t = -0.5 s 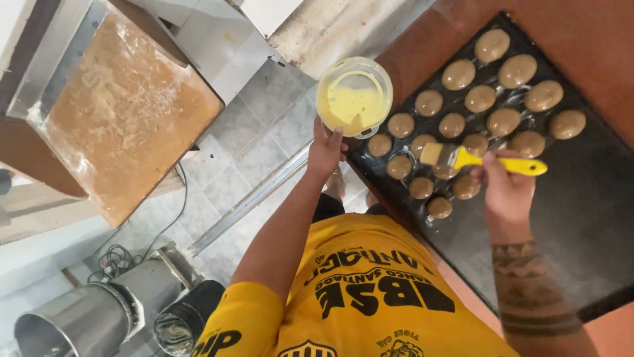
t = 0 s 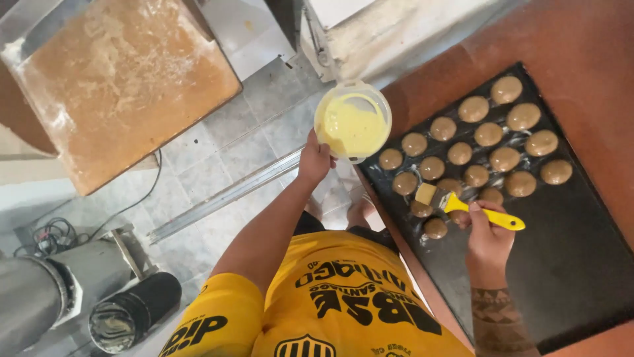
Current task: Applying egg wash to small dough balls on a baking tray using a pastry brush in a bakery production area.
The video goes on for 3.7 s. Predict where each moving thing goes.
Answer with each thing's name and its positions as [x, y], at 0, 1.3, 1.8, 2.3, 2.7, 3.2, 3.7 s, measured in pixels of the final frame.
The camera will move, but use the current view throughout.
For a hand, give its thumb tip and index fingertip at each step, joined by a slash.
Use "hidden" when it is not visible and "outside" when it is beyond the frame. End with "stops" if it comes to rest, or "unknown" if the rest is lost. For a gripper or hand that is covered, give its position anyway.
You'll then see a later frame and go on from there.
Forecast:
clear plastic egg wash container: [353, 122] [2, 292] outside outside outside outside outside
yellow pastry brush: [468, 208] [29, 263] outside outside outside outside outside
left hand: [322, 144]/[314, 128] [2, 320]/[18, 312] outside outside outside outside outside
right hand: [472, 205]/[475, 203] [12, 261]/[21, 250] unknown

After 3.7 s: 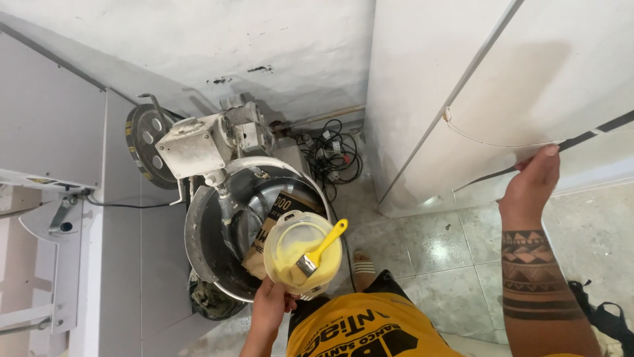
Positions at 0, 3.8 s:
left hand: [282, 286]/[292, 280] outside

